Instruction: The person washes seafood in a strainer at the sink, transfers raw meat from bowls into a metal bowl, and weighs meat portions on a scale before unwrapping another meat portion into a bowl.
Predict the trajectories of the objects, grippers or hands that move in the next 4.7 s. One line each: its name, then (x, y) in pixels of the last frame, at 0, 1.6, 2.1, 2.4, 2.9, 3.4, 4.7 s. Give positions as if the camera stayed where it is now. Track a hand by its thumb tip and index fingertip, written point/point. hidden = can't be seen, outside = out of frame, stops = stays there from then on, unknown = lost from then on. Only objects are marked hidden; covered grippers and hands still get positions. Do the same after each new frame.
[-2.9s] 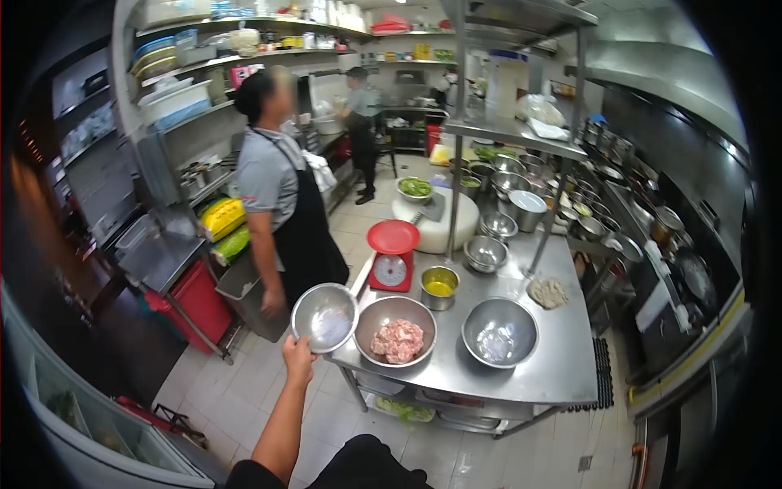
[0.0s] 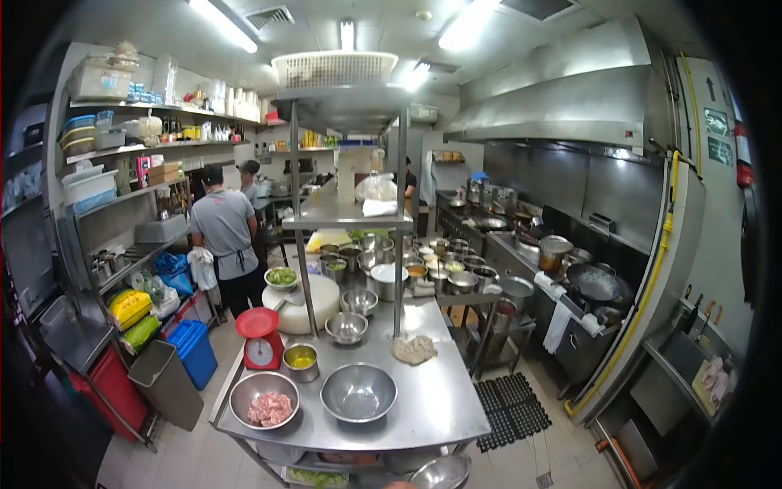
small steel bowl: hidden outside outside (491, 461) (585, 431) (635, 425) (698, 390)
handful of raw meat slices: hidden hidden (563, 446) (590, 448) (657, 444) hidden hidden

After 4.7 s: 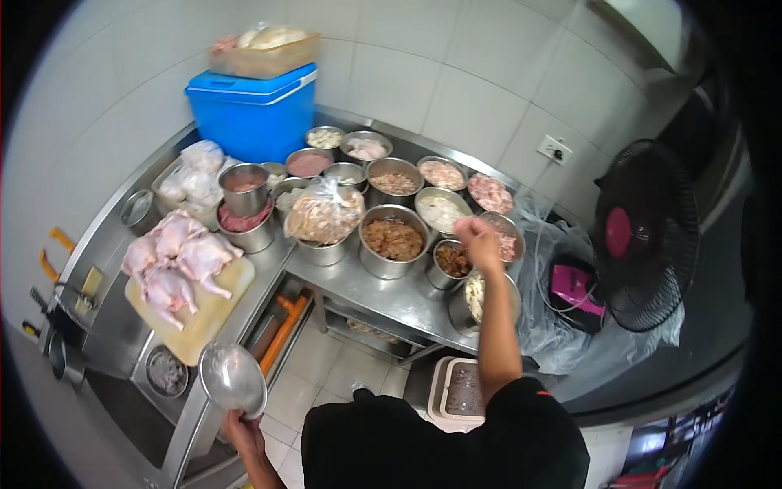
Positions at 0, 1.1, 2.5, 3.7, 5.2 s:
small steel bowl: (232, 379) (234, 406) (244, 343) (237, 348) outside
small clear plastic bag: (365, 148) (365, 148) (361, 146) (358, 142) outside
portion of pale pink raw meat: (365, 149) (365, 149) (361, 150) (358, 147) outside
left hand: (240, 410)/(238, 405) (218, 427)/(231, 418) (237, 354)/(234, 355) (230, 357)/(227, 364) outside
right hand: (460, 227)/(456, 229) (323, 312)/(339, 320) (372, 148)/(368, 142) (371, 143)/(369, 133) unknown

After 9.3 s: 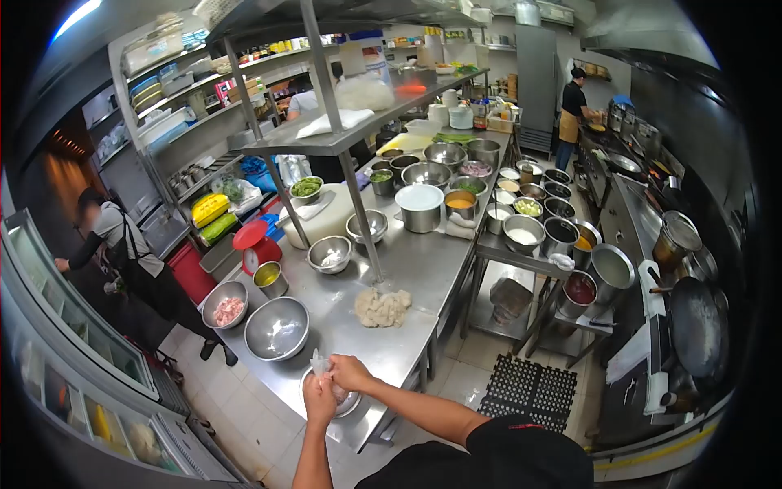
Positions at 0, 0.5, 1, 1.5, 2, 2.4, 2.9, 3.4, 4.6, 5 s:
small clear plastic bag: (328, 375) (316, 380) (316, 379) (312, 377) (321, 383) (316, 385) (314, 385) (315, 385) (250, 457) outside
portion of pale pink raw meat: (338, 391) (322, 382) (321, 377) (314, 372) (320, 376) (318, 381) (323, 392) stops
left hand: (325, 376)/(327, 383) (308, 382)/(304, 384) (308, 380)/(303, 373) (316, 388)/(298, 377) (308, 391)/(300, 368) (308, 392)/(306, 373) (306, 374)/(300, 360) (303, 366)/(304, 366) (237, 455)/(237, 452) outside
right hand: (329, 372)/(332, 369) (330, 369)/(329, 369) (327, 367)/(326, 370) (306, 363)/(303, 360) (312, 344)/(315, 353) (302, 343)/(305, 359) (290, 343)/(302, 351) (287, 343)/(302, 352) (318, 384)/(311, 374) (328, 364)/(319, 359)

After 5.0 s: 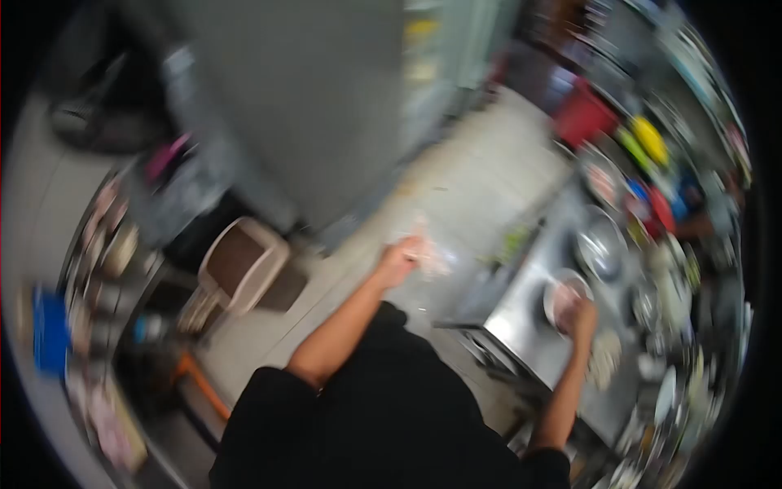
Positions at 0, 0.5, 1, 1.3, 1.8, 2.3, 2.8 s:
small clear plastic bag: (423, 249) (289, 286) (244, 281) (259, 262) (265, 263) (198, 263) hidden
left hand: (414, 239)/(420, 242) (278, 287)/(285, 281) (236, 279)/(242, 274) (250, 256)/(253, 249) (217, 268)/(227, 276) (238, 263)/(241, 265) (234, 272)/(234, 276)
right hand: (570, 307)/(576, 298) (601, 290)/(605, 286) (405, 228)/(406, 228) (253, 264)/(247, 236) (267, 265)/(266, 263) (199, 261)/(201, 262) (194, 260)/(197, 258)

